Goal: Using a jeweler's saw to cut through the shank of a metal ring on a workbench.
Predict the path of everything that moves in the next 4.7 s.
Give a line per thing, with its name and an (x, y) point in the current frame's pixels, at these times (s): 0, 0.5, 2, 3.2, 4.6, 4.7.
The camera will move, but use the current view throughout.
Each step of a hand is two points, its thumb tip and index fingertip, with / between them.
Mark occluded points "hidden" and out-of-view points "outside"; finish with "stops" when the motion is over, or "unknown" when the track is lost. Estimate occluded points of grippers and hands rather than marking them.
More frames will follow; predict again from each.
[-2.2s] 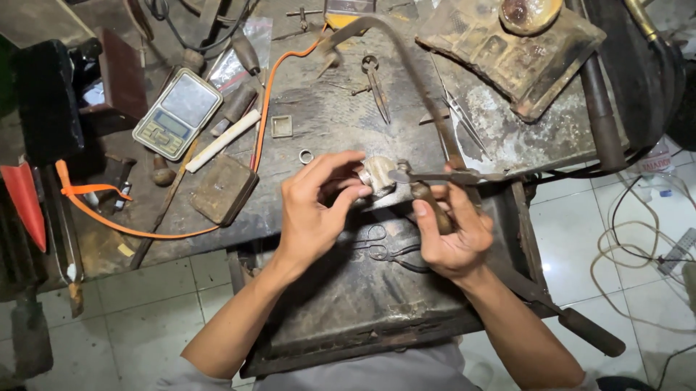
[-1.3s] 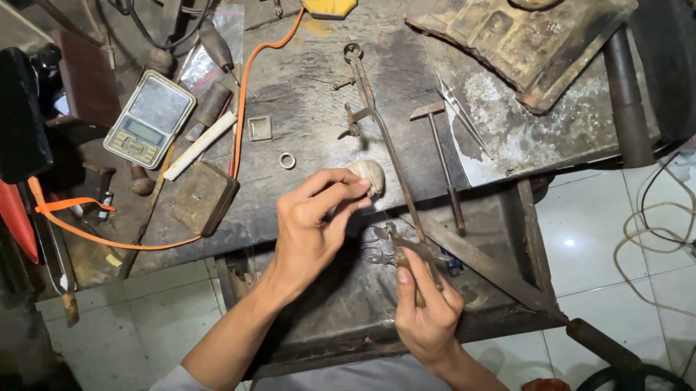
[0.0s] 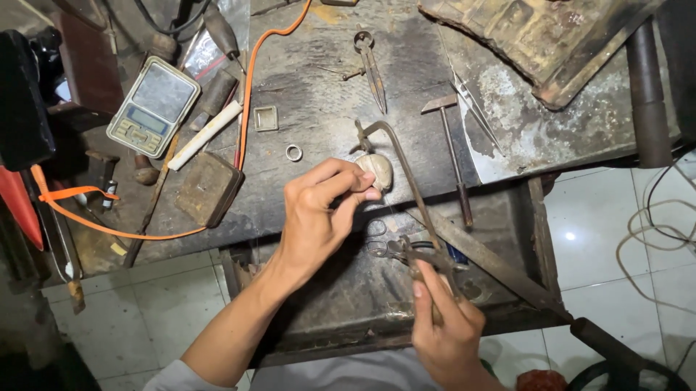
jeweler's saw with wooden handle: (421, 206) (403, 173) (417, 206) (405, 183) stops
right hand: (417, 285)/(423, 263) (405, 250)/(409, 225) (426, 287)/(428, 264) (411, 258)/(412, 233) (420, 262)/(422, 240) (418, 260)/(420, 240)

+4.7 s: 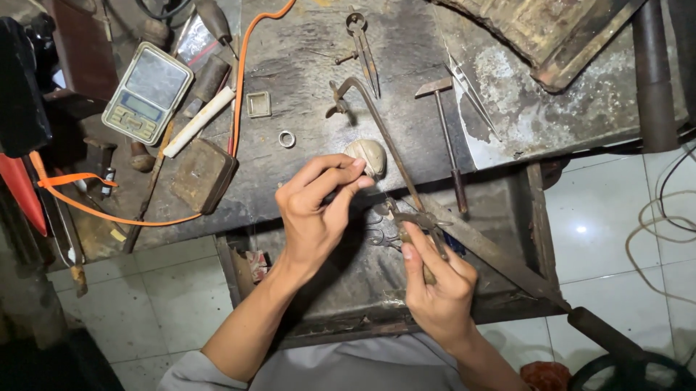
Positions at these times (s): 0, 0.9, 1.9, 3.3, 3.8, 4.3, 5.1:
jeweler's saw with wooden handle: (401, 168) (396, 178) (391, 171) (398, 189) (403, 197) (383, 174) (404, 195)
right hand: (409, 247)/(412, 227) (414, 253)/(411, 230) (407, 246)/(407, 223) (424, 255)/(418, 233) (433, 263)/(427, 238) (411, 235)/(405, 209) (439, 264)/(433, 241)

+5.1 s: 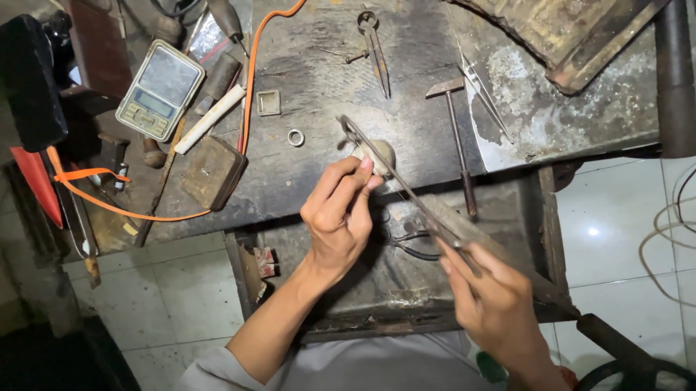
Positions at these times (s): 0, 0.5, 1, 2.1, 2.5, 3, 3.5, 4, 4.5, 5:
jeweler's saw with wooden handle: (411, 195) (425, 185) (370, 191) (373, 175) (373, 178) (387, 196) (374, 181) (388, 197) (373, 176) (452, 124)
silver metal ring: (372, 174) (371, 172) (346, 179) (344, 173) (343, 172) (345, 172) (345, 173) (343, 172) (343, 171) (347, 175)
left hand: (370, 174)/(372, 167) (369, 175)/(369, 168) (343, 182)/(343, 180) (336, 175)/(341, 181) (340, 174)/(340, 186) (340, 175)/(342, 185) (339, 175)/(339, 189) (339, 175)/(337, 191) (338, 174)/(336, 190) (344, 180)/(345, 168)
right hand: (446, 266)/(440, 243) (443, 265)/(449, 242) (398, 266)/(398, 236) (387, 238)/(383, 214) (390, 246)/(384, 221) (405, 265)/(401, 241) (391, 250)/(387, 225) (407, 267)/(404, 246) (391, 245)/(387, 221) (408, 242)/(422, 211)

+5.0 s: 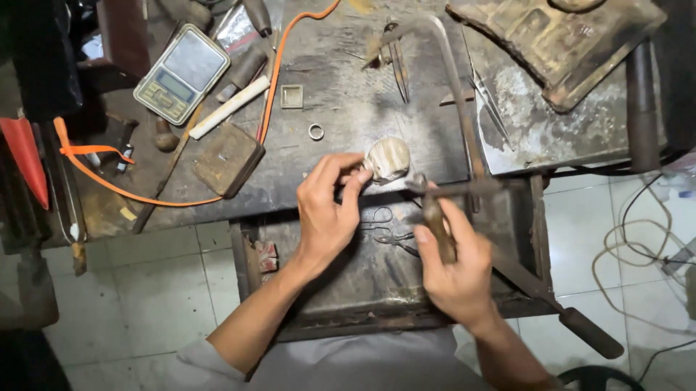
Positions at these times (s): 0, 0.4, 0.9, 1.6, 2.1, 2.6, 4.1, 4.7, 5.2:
jeweler's saw with wooden handle: (464, 125) (443, 92) (452, 93) (450, 96) (458, 97) (449, 94) (458, 93) (447, 101) (429, 107)
silver metal ring: (365, 167) (374, 182) (375, 190) (374, 192) (376, 192) (375, 192) hidden (326, 162) (326, 162)
left hand: (363, 171)/(363, 160) (373, 187)/(370, 172) (377, 196)/(371, 182) (381, 199)/(366, 170) (375, 197)/(365, 168) (381, 202)/(362, 169) (351, 180)/(355, 168) (290, 152)/(288, 127) (227, 109)/(212, 109)
right hand: (419, 232)/(432, 204) (386, 186)/(396, 154) (386, 191)/(400, 163) (387, 193)/(400, 168) (387, 193)/(403, 168) (388, 193)/(401, 169) (390, 190)/(406, 167) (398, 193)/(411, 175) (395, 194)/(405, 174)

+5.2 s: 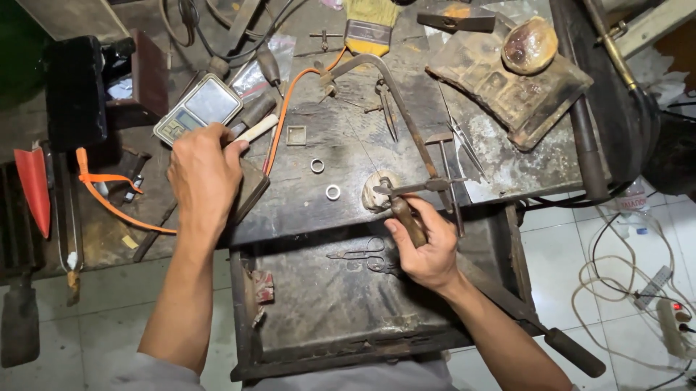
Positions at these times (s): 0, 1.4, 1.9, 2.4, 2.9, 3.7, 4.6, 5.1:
jeweler's saw with wooden handle: (421, 147) (354, 175) (358, 180) (368, 173) (392, 167) (438, 143) (481, 151) (416, 198)
silver metal ring: (333, 192) (333, 192) (333, 192) (333, 192) (333, 192) (354, 190) (371, 185) (382, 186)
white wax stick: (250, 135) (275, 164) (328, 207) (248, 129) (254, 134) stops
left hand: (243, 145)/(229, 145) (268, 161)/(277, 154) (327, 202)/(335, 191) (243, 139)/(244, 128) (273, 152)/(272, 137) (359, 201)/(348, 159) (373, 192)/(369, 189) (383, 192)/(381, 179)
right hand: (392, 222)/(401, 204) (374, 228)/(376, 212) (376, 230)/(378, 215) (379, 229)/(382, 212) (385, 225)/(391, 209) (410, 215)/(420, 196) (437, 236)/(453, 200) (418, 270)/(419, 255)

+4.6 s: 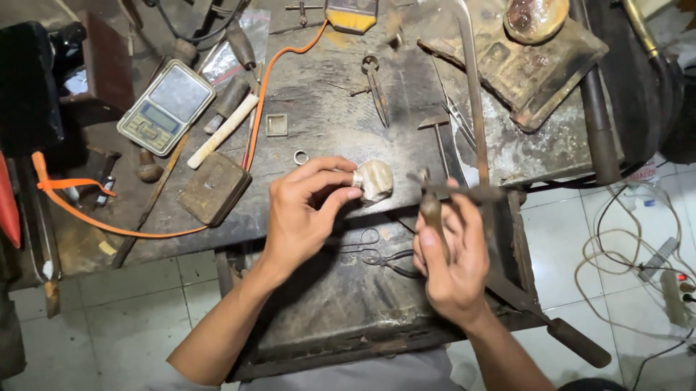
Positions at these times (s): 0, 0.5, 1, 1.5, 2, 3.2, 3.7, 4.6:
jeweler's saw with wooden handle: (480, 136) (411, 188) (402, 192) (394, 173) (409, 200) (401, 193) (394, 178) (415, 196)
silver metal ring: (358, 179) (370, 180) (370, 179) (371, 182) (371, 183) (371, 181) (372, 179) (352, 182)
left hand: (360, 187)/(357, 184) (373, 185)/(370, 171) (370, 182)/(372, 175) (369, 182)/(373, 177) (371, 183)/(373, 177) (369, 182)/(371, 180) (369, 179)/(370, 183) (346, 185)/(350, 180)
right hand: (433, 231)/(449, 192) (414, 265)/(415, 249) (412, 264)/(412, 247) (405, 245)/(405, 222) (434, 280)/(429, 259) (418, 260)/(413, 241) (409, 244)/(408, 222) (422, 273)/(424, 254)

